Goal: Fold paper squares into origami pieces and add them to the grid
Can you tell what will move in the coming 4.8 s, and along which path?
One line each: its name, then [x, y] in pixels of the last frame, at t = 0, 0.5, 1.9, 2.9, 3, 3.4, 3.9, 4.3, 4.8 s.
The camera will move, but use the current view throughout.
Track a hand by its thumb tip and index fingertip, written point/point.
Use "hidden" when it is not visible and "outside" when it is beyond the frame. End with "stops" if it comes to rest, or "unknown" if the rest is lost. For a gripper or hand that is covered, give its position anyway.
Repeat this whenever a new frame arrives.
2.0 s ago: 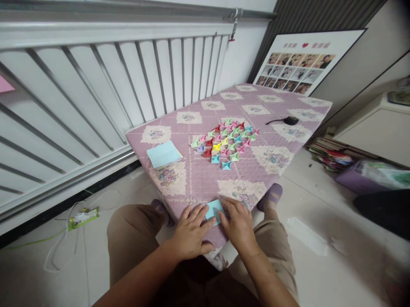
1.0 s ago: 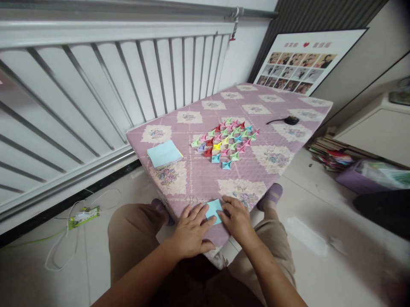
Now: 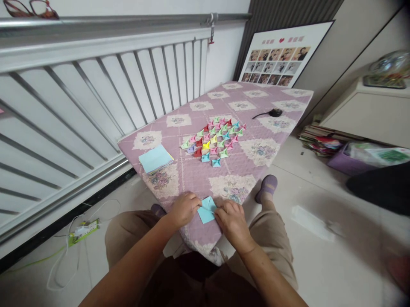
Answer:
left hand: [198, 206]/[201, 207] [196, 215]/[202, 211] [197, 223]/[206, 217] [195, 226]/[206, 218] [195, 227]/[205, 219] [194, 227]/[205, 220] [201, 208]/[200, 200] [200, 210]/[200, 202] [199, 208]/[199, 206]
right hand: [215, 213]/[215, 214] [220, 220]/[214, 217] [214, 209]/[213, 211] [211, 223]/[207, 218] [216, 221]/[211, 217] [212, 209]/[215, 198] [211, 211]/[214, 199] [211, 211]/[213, 200] [211, 209]/[209, 197]

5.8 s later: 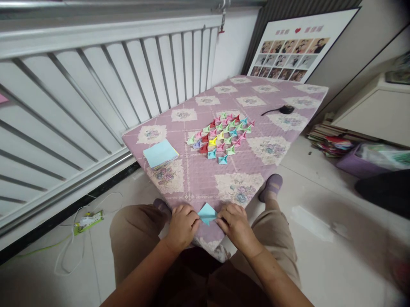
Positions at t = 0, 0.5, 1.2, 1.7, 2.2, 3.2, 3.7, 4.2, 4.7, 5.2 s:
light blue folded origami paper: [207, 213] [208, 212] [205, 208] [204, 212] [205, 211] [207, 202] [214, 206] [212, 207] [219, 206] [214, 206]
left hand: [199, 219]/[199, 221] [200, 213]/[195, 217] [198, 213]/[195, 214] [195, 219]/[201, 215] [199, 217]/[201, 216] [203, 208]/[207, 199] [206, 214]/[210, 198] [204, 211]/[202, 194] [209, 224]/[211, 227] [208, 216]/[211, 207]
right hand: [216, 218]/[217, 219] [215, 210]/[221, 216] [203, 229]/[202, 213] [207, 223]/[205, 211] [209, 217]/[206, 211] [212, 205]/[209, 205] [221, 207]/[213, 202] [220, 208]/[214, 203] [223, 206]/[218, 202] [217, 208]/[212, 204]

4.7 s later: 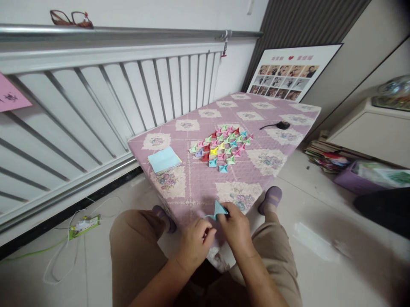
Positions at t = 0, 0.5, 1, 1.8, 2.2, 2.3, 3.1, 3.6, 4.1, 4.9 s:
light blue folded origami paper: [218, 211] [214, 211] [210, 212] [206, 217] [204, 218] [205, 218] [213, 210] [212, 209] [213, 210] [213, 215]
left hand: [209, 228]/[211, 232] [208, 221]/[212, 212] [201, 217]/[206, 206] [201, 213]/[206, 212] [200, 214]/[205, 215] [199, 213]/[203, 216] [209, 213]/[207, 216] [211, 218]/[210, 218] [209, 219]/[210, 220] [208, 224]/[210, 226]
right hand: [222, 211]/[218, 207] [217, 213]/[212, 209] [217, 216]/[211, 210] [211, 214]/[209, 209] [212, 223]/[204, 221] [212, 226]/[205, 225] [215, 213]/[215, 218] [214, 212]/[215, 218] [214, 211]/[214, 213] [214, 208]/[217, 215]

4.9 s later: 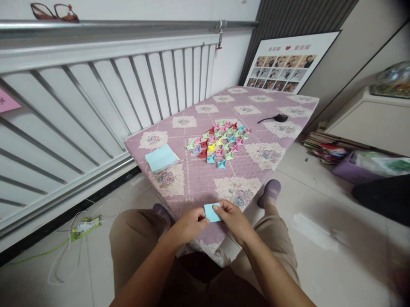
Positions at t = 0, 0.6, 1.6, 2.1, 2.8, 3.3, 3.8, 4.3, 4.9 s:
left hand: [207, 221]/[209, 223] [205, 216]/[204, 216] [207, 230]/[212, 215] [208, 231]/[211, 215] [206, 230]/[211, 215] [216, 234]/[215, 215] [208, 208]/[207, 203] [208, 208]/[207, 208] [206, 209]/[207, 211]
right hand: [213, 205]/[216, 212] [212, 201]/[213, 204] [214, 200]/[215, 201] [203, 233]/[204, 206] [212, 231]/[210, 211] [218, 208]/[216, 204] [218, 208]/[217, 206] [219, 209]/[219, 210] [219, 212]/[217, 216]

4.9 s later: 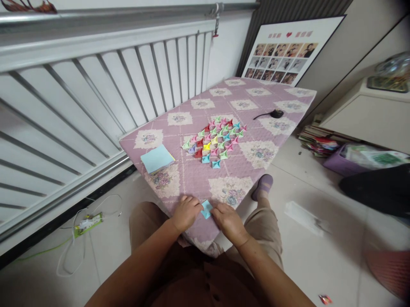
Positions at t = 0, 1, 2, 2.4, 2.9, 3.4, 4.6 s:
left hand: [201, 209]/[202, 210] [200, 223]/[207, 216] [201, 209]/[200, 204] [201, 209]/[202, 205] [201, 211]/[203, 211] [203, 211]/[203, 213] [202, 216]/[198, 218]
right hand: [213, 212]/[211, 215] [213, 222]/[206, 215] [212, 212]/[212, 205] [212, 212]/[212, 205] [212, 212]/[211, 206] [213, 211]/[212, 212] [212, 214]/[215, 218]

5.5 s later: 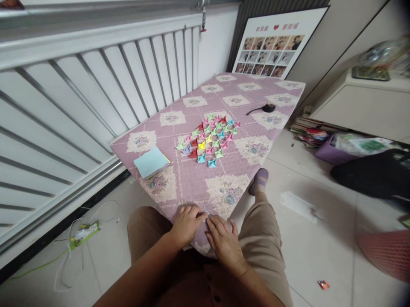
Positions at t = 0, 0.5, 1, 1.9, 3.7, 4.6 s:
left hand: [203, 220]/[207, 214] [199, 233]/[203, 219] [198, 222]/[202, 219] [201, 212]/[203, 214] [204, 217]/[208, 221] [203, 220]/[202, 220]
right hand: [208, 229]/[205, 219] [209, 234]/[206, 221] [209, 221]/[206, 215] [209, 214]/[207, 215] [215, 227]/[209, 226] [210, 220]/[209, 224]

